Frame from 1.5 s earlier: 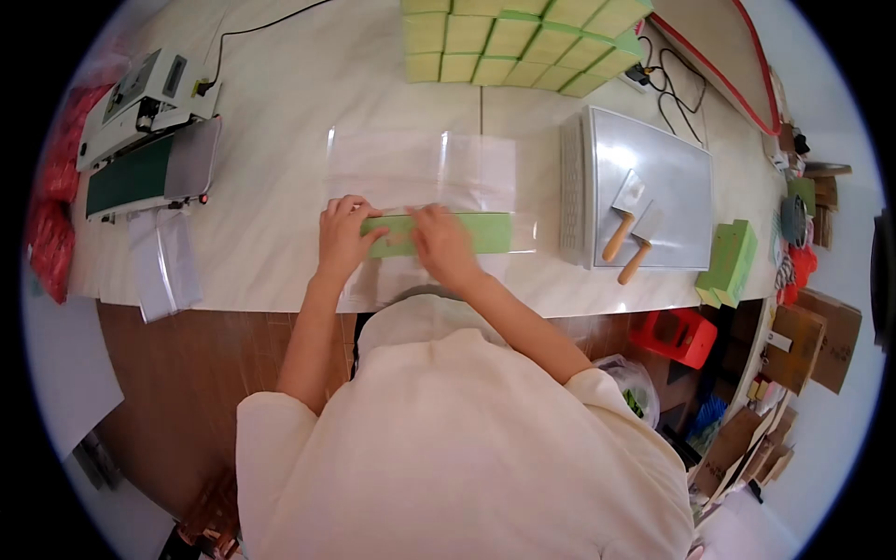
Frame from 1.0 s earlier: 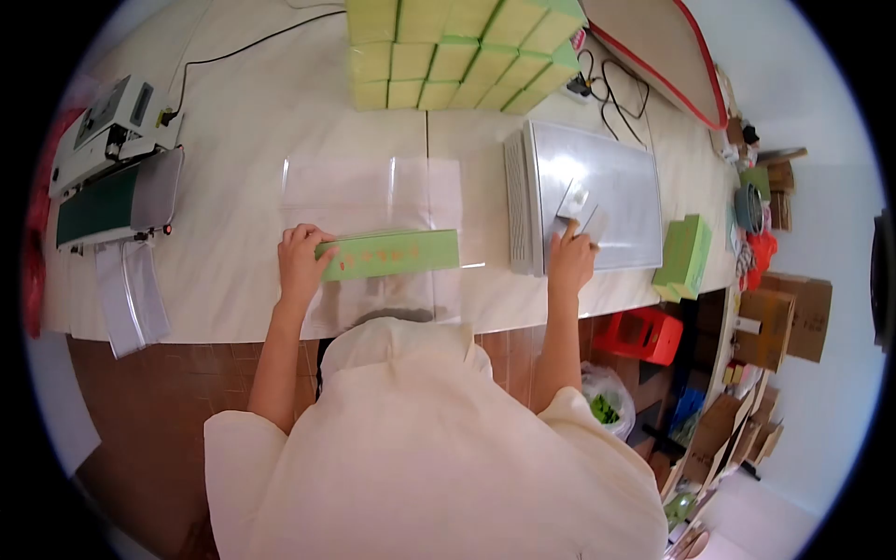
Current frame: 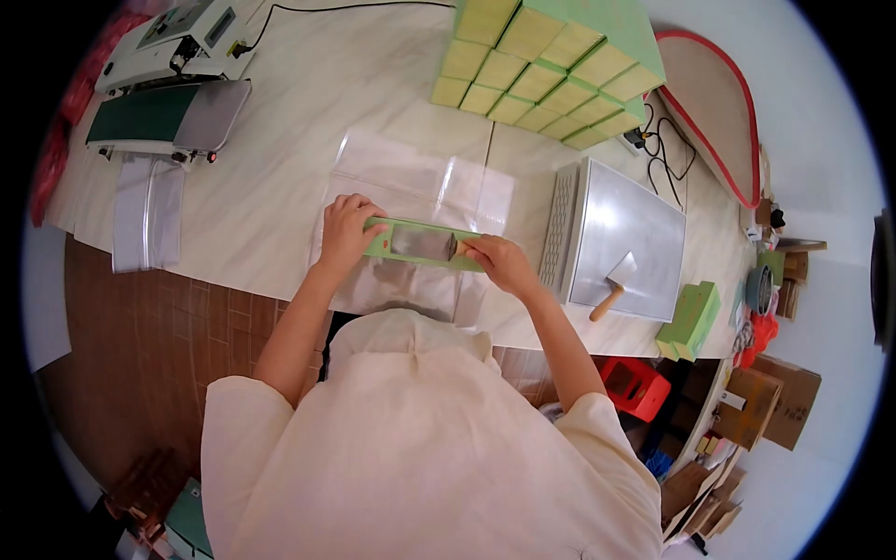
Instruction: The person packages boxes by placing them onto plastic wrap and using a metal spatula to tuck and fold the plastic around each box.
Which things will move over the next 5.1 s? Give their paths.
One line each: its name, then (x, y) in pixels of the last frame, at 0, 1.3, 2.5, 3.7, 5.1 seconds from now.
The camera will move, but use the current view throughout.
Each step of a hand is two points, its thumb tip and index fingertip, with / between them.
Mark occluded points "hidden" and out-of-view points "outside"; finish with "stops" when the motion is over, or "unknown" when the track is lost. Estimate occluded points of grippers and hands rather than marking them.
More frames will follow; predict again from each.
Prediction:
metal spatula with wooden handle: (447, 248) (456, 278) (517, 287) (399, 229) (417, 263)
right hand: (470, 253)/(466, 246) (447, 300)/(455, 305) (510, 304)/(513, 311) (419, 244)/(420, 234) (423, 286)/(430, 285)

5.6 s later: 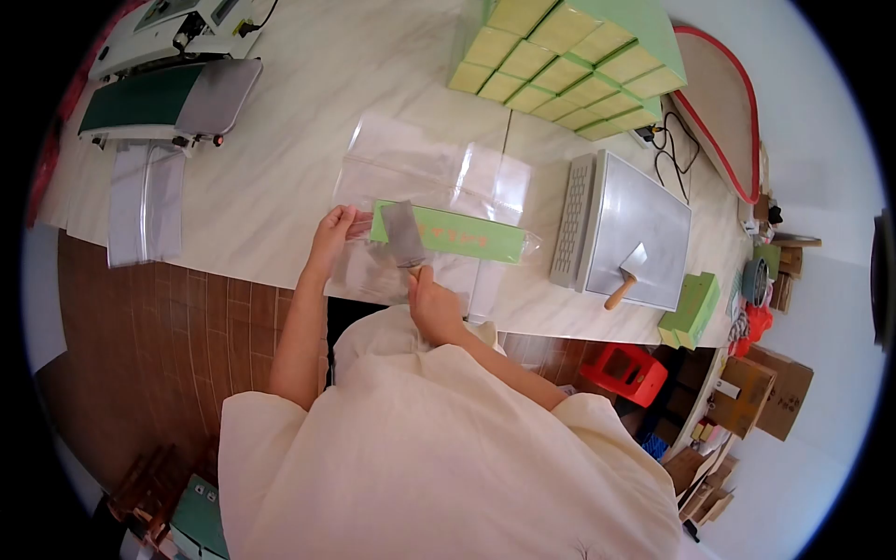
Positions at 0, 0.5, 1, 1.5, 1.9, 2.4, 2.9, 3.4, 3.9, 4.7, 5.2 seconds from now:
green box in clear plastic wrap: (448, 232) (449, 234) (441, 235) (443, 236) (448, 235) (447, 235) (447, 237) (450, 237) (429, 197) (483, 194) (474, 197)
metal spatula with wooden handle: (410, 253) (367, 214) (611, 222) (617, 240) stops
metal spatula with wooden handle: (629, 274) (629, 274) (629, 274) (629, 274) (629, 274) (629, 274) (629, 274) (629, 274) (629, 274) (631, 276) (573, 260)
left hand: (351, 205)/(362, 216) (348, 202)/(361, 210) (328, 191)/(338, 199) (366, 211)/(362, 207) (359, 206)/(354, 206) (366, 210)/(361, 213) (355, 203)/(353, 209) (312, 222)/(326, 228) (340, 180)/(382, 160) (509, 216)/(495, 212) (480, 197)/(466, 203)
right hand: (408, 279)/(420, 277) (369, 235)/(380, 232) (611, 231)/(605, 237) (565, 243)/(583, 238) (536, 245)/(526, 248) (520, 246)/(515, 250) (527, 248)/(521, 251) (433, 247)/(448, 209) (445, 242)/(482, 198) (624, 284)/(630, 291) (590, 283)/(598, 273)

